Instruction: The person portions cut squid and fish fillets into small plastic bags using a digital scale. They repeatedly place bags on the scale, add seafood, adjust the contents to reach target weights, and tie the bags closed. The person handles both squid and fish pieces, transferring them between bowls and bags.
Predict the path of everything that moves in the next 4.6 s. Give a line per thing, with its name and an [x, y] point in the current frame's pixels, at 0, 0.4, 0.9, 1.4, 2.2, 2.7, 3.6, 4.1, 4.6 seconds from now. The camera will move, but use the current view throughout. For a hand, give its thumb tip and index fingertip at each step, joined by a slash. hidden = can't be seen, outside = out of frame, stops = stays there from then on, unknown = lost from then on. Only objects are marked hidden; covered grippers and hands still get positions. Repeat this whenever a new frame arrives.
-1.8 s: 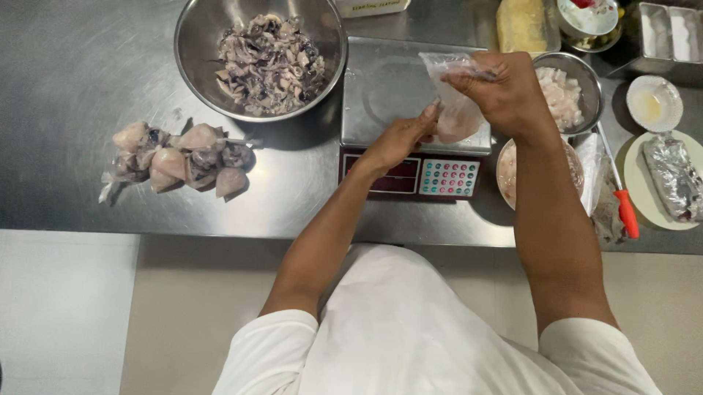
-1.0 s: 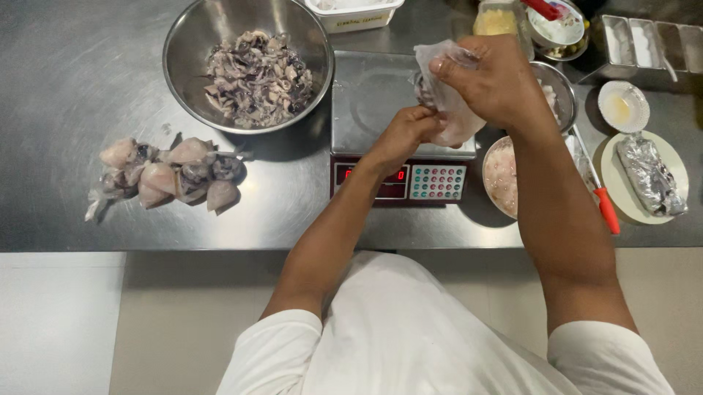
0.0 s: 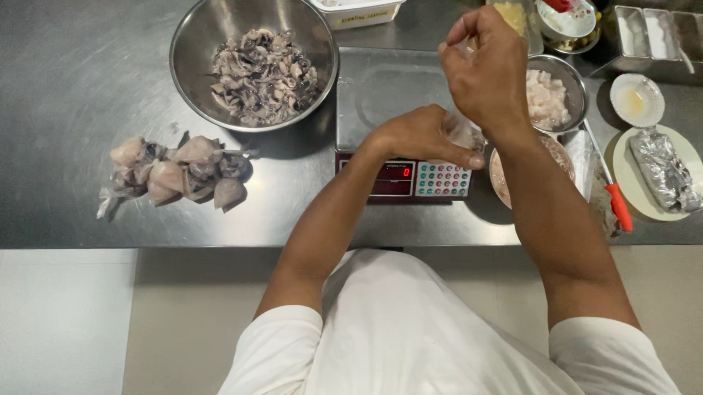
clear plastic bag of squid and fish: [462, 134] [453, 155] [452, 150] [453, 159] [419, 177] [420, 179] [423, 185] [442, 143] [428, 163]
left hand: [467, 160]/[448, 150] [463, 146]/[455, 156] [451, 139]/[451, 152] [455, 161]/[445, 164] [431, 167]/[421, 181] [424, 173]/[432, 167] [430, 172]/[421, 182] [457, 137]/[445, 135] [436, 158]/[436, 155]
right hand: [453, 48]/[459, 41] [477, 48]/[471, 45] [491, 48]/[478, 46] [488, 48]/[478, 49] [514, 99]/[517, 97] [415, 129]/[394, 123] [443, 164]/[438, 148] [458, 139]/[470, 130] [460, 147]/[479, 154]

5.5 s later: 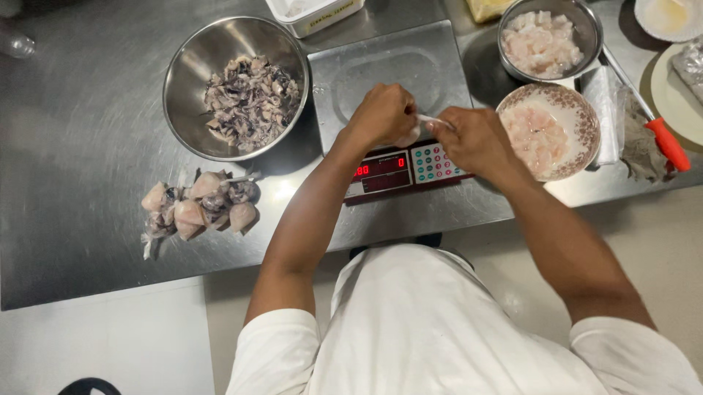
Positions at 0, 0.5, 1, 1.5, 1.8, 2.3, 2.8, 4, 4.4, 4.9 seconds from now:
clear plastic bag of squid and fish: [409, 129] [503, 93] [414, 169] [408, 126] [409, 124] [408, 122] [411, 126] [416, 105] [337, 133] [182, 187]
left hand: [411, 119]/[412, 115] [473, 104]/[482, 93] [422, 161]/[439, 152] [406, 109]/[410, 107] [407, 106]/[411, 103] [406, 106]/[407, 101] [406, 106]/[414, 109] [421, 115]/[422, 107] [321, 114]/[330, 110] [205, 195]/[194, 183]
right hand: [432, 125]/[440, 128] [453, 121]/[439, 124] [440, 131]/[430, 122] [419, 106]/[411, 100] [414, 112]/[420, 92] [413, 109]/[415, 107] [415, 112]/[419, 109] [417, 86]/[421, 84] [383, 98]/[379, 85] [434, 127]/[433, 119]

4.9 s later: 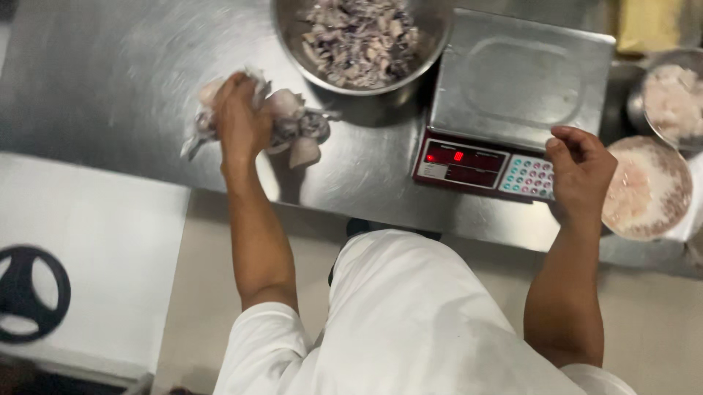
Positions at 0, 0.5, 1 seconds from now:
clear plastic bag of squid and fish: [253, 92] [321, 124] [321, 124]
left hand: [265, 110]/[258, 91] [282, 84]/[274, 60] [525, 124]/[535, 107]
right hand: [550, 140]/[553, 132] [624, 202]/[627, 195] [664, 205]/[673, 205]

